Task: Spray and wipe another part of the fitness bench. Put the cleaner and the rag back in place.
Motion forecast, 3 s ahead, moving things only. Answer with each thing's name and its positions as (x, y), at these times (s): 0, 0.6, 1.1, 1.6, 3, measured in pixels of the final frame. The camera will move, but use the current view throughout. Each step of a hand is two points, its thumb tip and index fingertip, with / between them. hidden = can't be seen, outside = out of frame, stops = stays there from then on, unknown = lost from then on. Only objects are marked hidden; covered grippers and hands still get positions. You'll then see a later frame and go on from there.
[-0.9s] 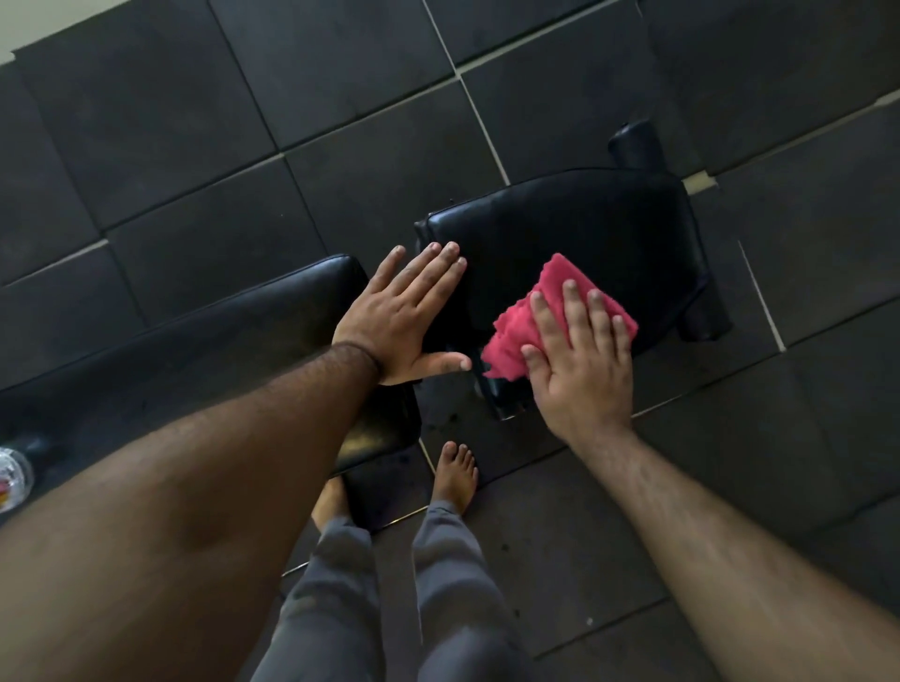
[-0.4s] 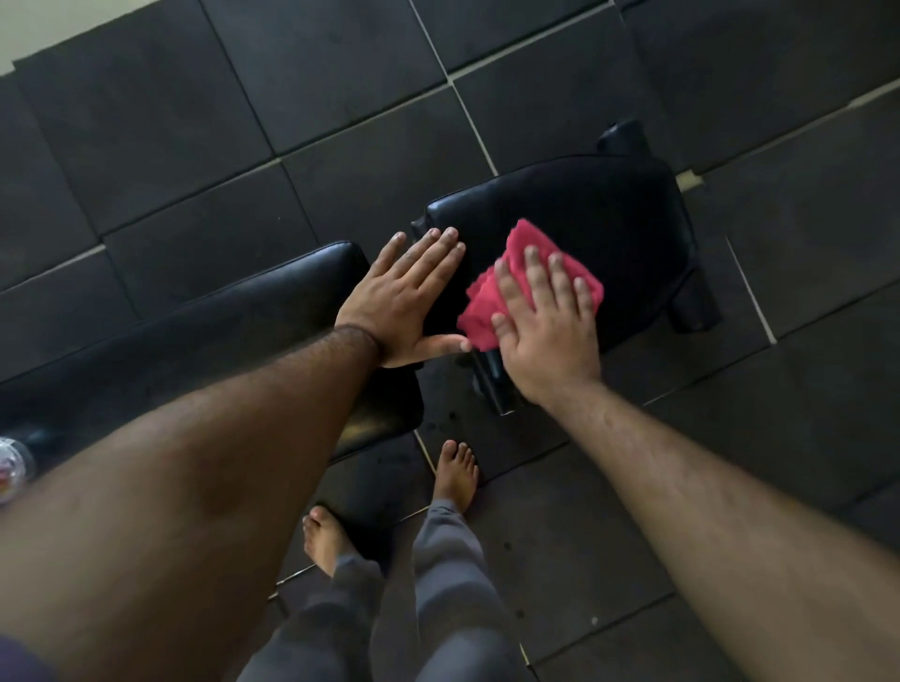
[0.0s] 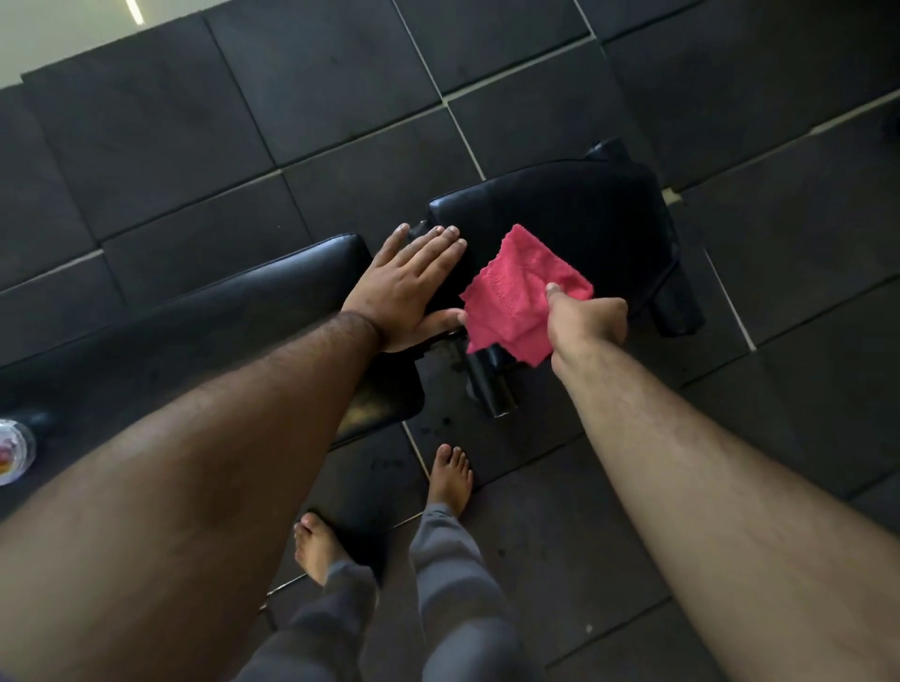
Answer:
pink cleaning rag: (520, 295) (282, 341) (106, 459) outside outside
clear spray bottle with white and green trigger: (10, 451) (10, 451) (15, 406) outside outside
left hand: (470, 311)/(454, 237) (135, 389)/(140, 374) outside outside outside
right hand: (549, 283)/(577, 307) (268, 305)/(281, 302) (66, 436)/(89, 421) outside outside

